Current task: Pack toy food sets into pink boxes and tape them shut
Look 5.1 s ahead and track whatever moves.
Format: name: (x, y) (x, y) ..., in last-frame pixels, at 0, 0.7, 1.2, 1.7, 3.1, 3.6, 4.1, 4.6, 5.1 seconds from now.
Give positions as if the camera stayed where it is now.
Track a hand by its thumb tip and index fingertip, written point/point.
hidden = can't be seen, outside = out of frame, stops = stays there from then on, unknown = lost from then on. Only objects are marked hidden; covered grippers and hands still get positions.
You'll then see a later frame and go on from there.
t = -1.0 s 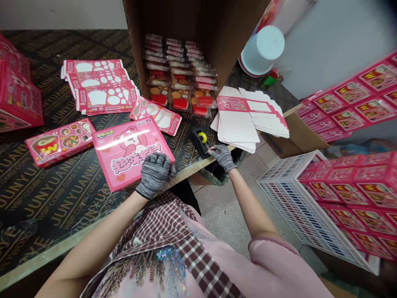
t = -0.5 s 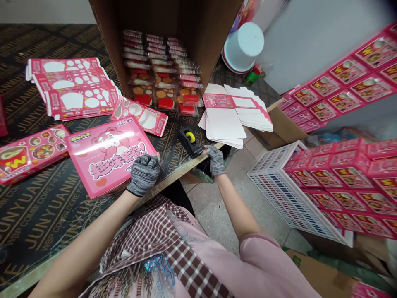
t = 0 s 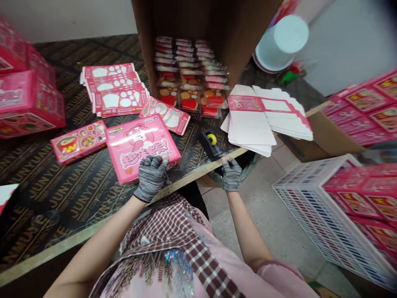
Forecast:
large pink display box: (141, 147) (137, 146) (139, 146) (139, 146) (130, 149) (130, 154) outside outside outside
left hand: (164, 162)/(168, 157) (165, 166)/(165, 163) (160, 164)/(168, 159) (162, 165)/(166, 159) (137, 181)/(139, 177) (105, 172)/(118, 161) outside outside outside/(16, 105)
right hand: (221, 156)/(219, 159) (169, 165)/(168, 172) (220, 150)/(222, 151) (224, 155)/(223, 155) (134, 189)/(148, 195) unknown

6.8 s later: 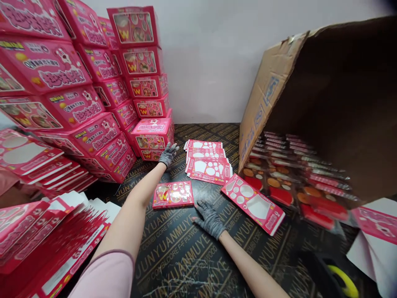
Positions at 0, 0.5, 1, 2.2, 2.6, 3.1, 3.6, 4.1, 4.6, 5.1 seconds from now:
slim pink toy food box: (173, 195) (173, 195) (174, 198) (182, 216) stops
slim pink toy food box: (253, 204) (253, 204) (253, 204) (214, 242) (205, 258) (200, 257) (200, 251) (197, 249) (204, 254) (197, 244)
clear tray of toy food: (326, 205) (326, 205) (326, 205) (325, 202) (321, 200) (264, 231) (256, 232) (258, 218) (249, 239) (267, 251)
right hand: (193, 218)/(194, 205) (192, 217)/(194, 205) (213, 219)/(214, 209) (311, 212)/(319, 209) (323, 205)/(323, 199) (294, 237)/(290, 225) (258, 242)/(261, 229) (262, 233)/(274, 216) (260, 253)/(242, 224) (287, 272)/(269, 231)

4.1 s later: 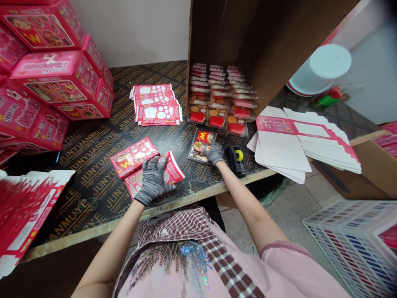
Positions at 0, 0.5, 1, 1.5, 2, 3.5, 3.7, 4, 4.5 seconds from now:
slim pink toy food box: (154, 176) (161, 177) (153, 173) (159, 184) (169, 185) (191, 172) (192, 174) stops
clear tray of toy food: (202, 145) (196, 160) (200, 159) (206, 188) (214, 197) hidden hidden hidden hidden
left hand: (176, 184)/(165, 155) (179, 190)/(172, 158) (173, 182)/(157, 153) (180, 200)/(178, 171) (182, 205)/(191, 180) (182, 161)/(184, 155) (181, 162)/(177, 154) (186, 164)/(183, 160) (184, 169)/(184, 168)
right hand: (201, 151)/(209, 138) (199, 163)/(188, 150) (202, 159)/(196, 143) (202, 188)/(190, 180) (201, 194)/(192, 189) (199, 152)/(194, 150) (205, 153)/(199, 149) (211, 154)/(205, 155) (206, 156)/(204, 157)

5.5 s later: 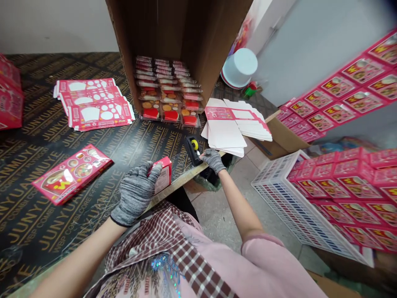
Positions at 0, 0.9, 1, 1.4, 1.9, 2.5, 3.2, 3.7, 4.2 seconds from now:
slim pink toy food box: (159, 175) (160, 174) (159, 175) (160, 172) (155, 157) (142, 168) (146, 166) stops
left hand: (148, 175)/(157, 165) (149, 175)/(156, 161) (147, 175)/(155, 161) (155, 174)/(158, 166) (129, 173)/(114, 157) (133, 171)/(134, 155) (137, 164)/(145, 155) (133, 170)/(140, 155) (141, 170)/(144, 162)
right hand: (198, 155)/(201, 157) (188, 165)/(178, 166) (176, 169)/(162, 172) (167, 164)/(161, 178) (172, 163)/(168, 157) (197, 157)/(200, 157) (200, 163)/(201, 166) (186, 165)/(178, 164) (153, 167)/(143, 174)

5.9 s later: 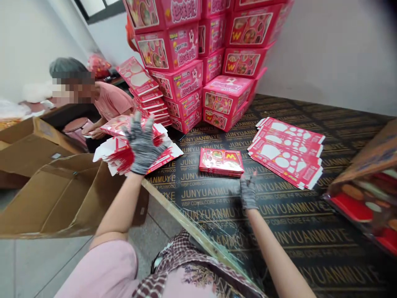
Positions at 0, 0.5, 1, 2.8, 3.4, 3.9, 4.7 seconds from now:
slim pink toy food box: (127, 128) (199, 192) outside (299, 239) outside (337, 289) outside
right hand: (242, 176)/(253, 171) outside outside outside unknown

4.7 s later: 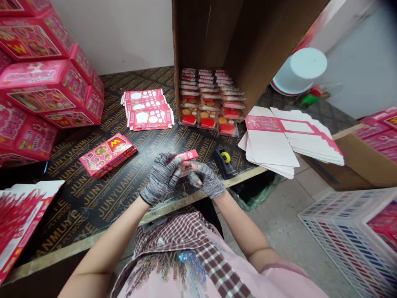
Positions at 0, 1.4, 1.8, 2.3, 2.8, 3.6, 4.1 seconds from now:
slim pink toy food box: (184, 162) (189, 166) (193, 166) (196, 170) (196, 167) (175, 162) (102, 153)
left hand: (180, 168)/(182, 159) (183, 169)/(185, 159) (182, 165)/(192, 156) (182, 169)/(194, 158) (185, 170)/(191, 163) (154, 170)/(139, 156) (87, 159)/(65, 149)
right hand: (191, 164)/(180, 168) (233, 170)/(234, 170) (236, 167)/(235, 167) (241, 173)/(238, 175) (200, 171)/(189, 170) (182, 174)/(175, 168) (167, 167)/(167, 157)

